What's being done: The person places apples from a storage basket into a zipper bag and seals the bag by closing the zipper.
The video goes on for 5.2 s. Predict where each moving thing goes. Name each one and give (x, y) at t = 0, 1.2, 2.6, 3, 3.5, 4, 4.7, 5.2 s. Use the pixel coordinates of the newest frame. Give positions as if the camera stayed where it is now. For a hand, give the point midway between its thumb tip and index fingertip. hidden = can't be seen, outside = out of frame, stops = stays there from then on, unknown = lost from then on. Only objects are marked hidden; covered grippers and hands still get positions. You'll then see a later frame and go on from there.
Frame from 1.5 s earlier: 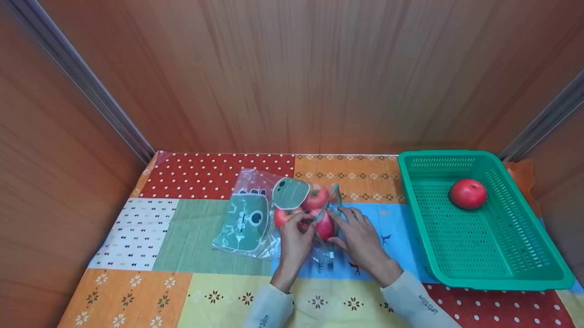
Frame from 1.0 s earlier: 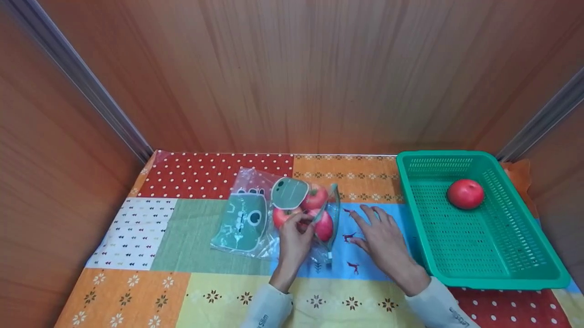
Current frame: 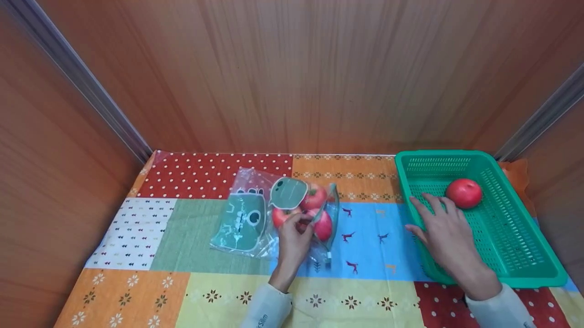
red apple: (464, 193) (460, 192) (459, 192) (459, 193) (458, 196) (457, 201) (448, 195) (440, 188)
right hand: (406, 216) (452, 199) (458, 193) (456, 194) (457, 197) (453, 201) (446, 196) (438, 192)

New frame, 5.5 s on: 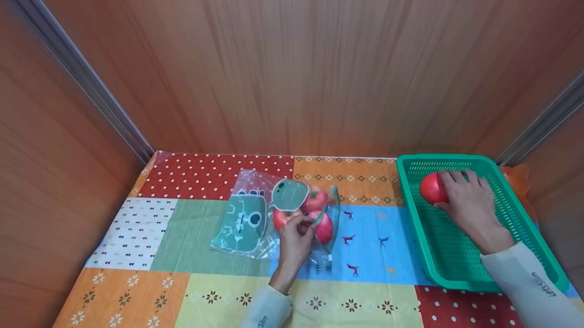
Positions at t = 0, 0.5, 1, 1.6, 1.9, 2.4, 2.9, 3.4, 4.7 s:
red apple: (435, 189) (419, 189) (397, 196) (374, 206) (364, 214) (349, 225) (344, 227) (336, 224) (327, 221)
right hand: (435, 192) (418, 194) (397, 202) (374, 211) (362, 220) (346, 229) (339, 230) (333, 225) (322, 218)

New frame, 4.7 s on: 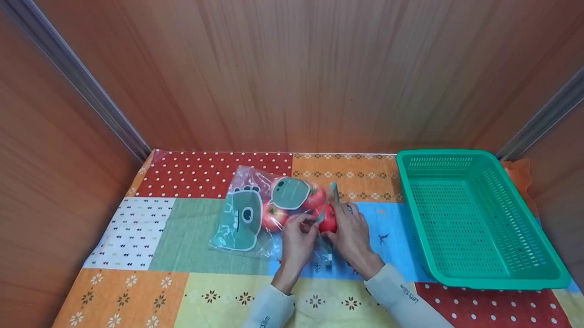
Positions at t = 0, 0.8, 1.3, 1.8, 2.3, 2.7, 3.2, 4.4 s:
right hand: (322, 216) (316, 215) (315, 214) (329, 208) (332, 193) (330, 188) stops

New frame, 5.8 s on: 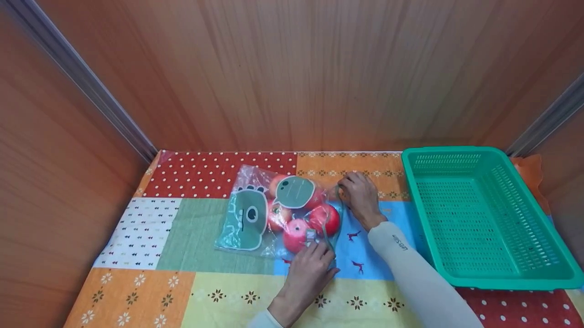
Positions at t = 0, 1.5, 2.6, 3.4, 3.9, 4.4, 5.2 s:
clear zipper bag with green cartoon print: (279, 214) (279, 214) (280, 212) (284, 210) (288, 210) (292, 209) (298, 208)
left hand: (333, 263) (325, 260) (320, 261) (316, 255) (315, 251) (310, 246) (297, 237)
right hand: (335, 185) (335, 185) (339, 186) (347, 190) (350, 193) (355, 196) (362, 199)

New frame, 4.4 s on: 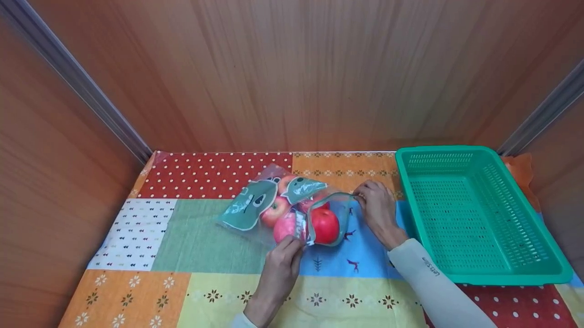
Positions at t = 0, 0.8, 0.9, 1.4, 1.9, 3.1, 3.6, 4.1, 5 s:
red apple: (323, 225) (322, 221) (322, 220) (330, 211) (338, 204) (349, 199) (354, 200) (364, 206) (385, 215)
clear zipper bag with green cartoon print: (287, 209) (293, 208) (295, 207) (303, 206) (312, 205) (324, 203) (327, 203) (338, 206) (353, 211)
left hand: (306, 245) (292, 236) (290, 235) (279, 228) (271, 222) (266, 201) (265, 192) (268, 181) (284, 172)
right hand: (350, 196) (357, 198) (358, 198) (367, 199) (375, 199) (397, 192) (408, 185) (425, 175) (445, 163)

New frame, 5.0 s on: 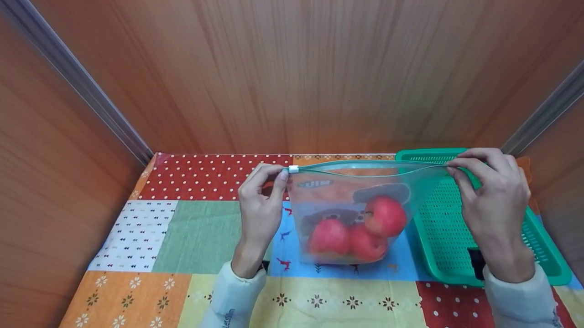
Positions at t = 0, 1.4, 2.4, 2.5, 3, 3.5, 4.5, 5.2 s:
red apple: (385, 217) (344, 215) hidden hidden hidden (336, 215) (343, 214) (343, 214)
clear zipper bag with green cartoon print: (354, 212) (343, 219) (338, 223) stops
left hand: (285, 173) (290, 177) (292, 177) (292, 177) (292, 179) (289, 178) (282, 179) (274, 181)
right hand: (444, 166) (384, 172) (292, 177) (290, 177) (293, 175) (313, 173) (351, 172) (382, 172)

